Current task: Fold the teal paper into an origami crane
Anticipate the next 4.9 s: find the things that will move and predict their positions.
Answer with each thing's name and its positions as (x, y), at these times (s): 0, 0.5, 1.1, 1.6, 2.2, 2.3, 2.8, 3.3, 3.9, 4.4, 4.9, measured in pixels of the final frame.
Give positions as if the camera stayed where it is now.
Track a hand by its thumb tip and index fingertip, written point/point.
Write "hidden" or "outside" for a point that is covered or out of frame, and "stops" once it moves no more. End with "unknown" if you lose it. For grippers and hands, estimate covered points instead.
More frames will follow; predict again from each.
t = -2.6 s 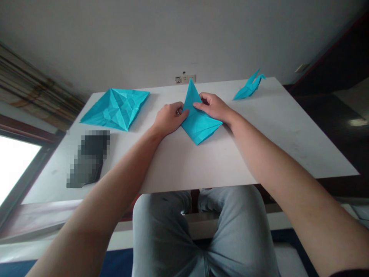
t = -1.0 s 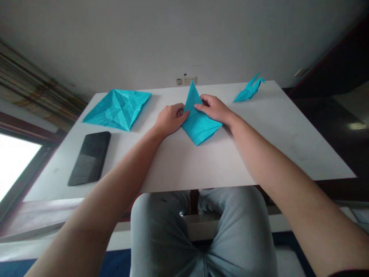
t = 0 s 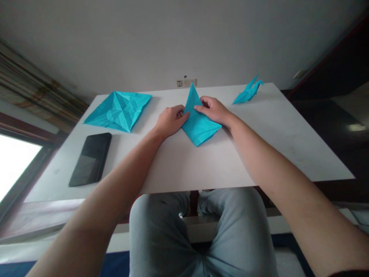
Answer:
partly folded teal origami paper: (198, 121) (198, 121) (198, 121) (198, 121) (198, 121) (198, 120) (199, 120) (198, 121) (198, 120) (199, 117) (196, 110)
right hand: (189, 109)/(198, 109) (189, 109)/(198, 109) (189, 109)/(199, 110) (188, 109)/(199, 110) (189, 110)/(198, 110) (189, 110)/(198, 110) (189, 110)/(198, 110) (189, 111)/(198, 110) (190, 109)/(199, 109) (191, 104)/(200, 105) (193, 102)/(199, 103)

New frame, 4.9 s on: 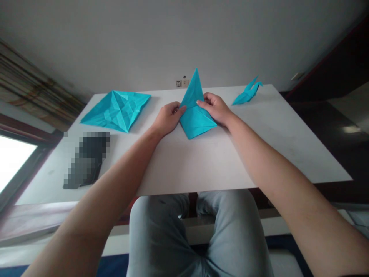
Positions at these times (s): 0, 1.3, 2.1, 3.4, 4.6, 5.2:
partly folded teal origami paper: (195, 110) (193, 111) (193, 112) (187, 107) (193, 110) (192, 115)
left hand: (186, 107)/(181, 115) (183, 105)/(181, 106) (180, 105)/(181, 104) (172, 102)/(178, 101) (190, 99)/(181, 113) (180, 103)/(185, 101)
right hand: (193, 102)/(199, 104) (194, 103)/(200, 98) (197, 108)/(200, 87) (200, 104)/(197, 94) (201, 93)/(205, 97) (202, 95)/(207, 93)

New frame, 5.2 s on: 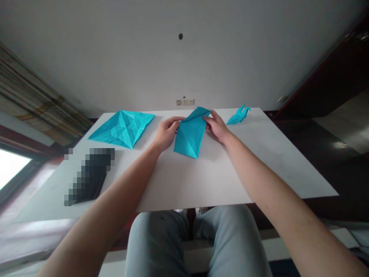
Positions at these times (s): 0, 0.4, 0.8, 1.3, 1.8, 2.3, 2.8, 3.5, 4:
partly folded teal origami paper: (191, 132) (190, 135) (189, 136) (188, 136) (196, 130) (191, 130) (189, 129) (189, 127) (188, 124)
left hand: (180, 123)/(185, 121) (187, 123)/(189, 122) (187, 124)/(188, 123) (184, 124)/(186, 121) (184, 125)/(181, 119) (183, 123)/(181, 116) (182, 120)/(181, 118) (180, 120)/(179, 118) (179, 119)/(177, 116)
right hand: (200, 117)/(204, 115) (205, 108)/(205, 115) (198, 114)/(204, 122) (196, 120)/(194, 117) (200, 116)/(199, 111) (197, 120)/(196, 113) (196, 126)/(196, 109) (194, 129)/(200, 102) (192, 134)/(193, 113)

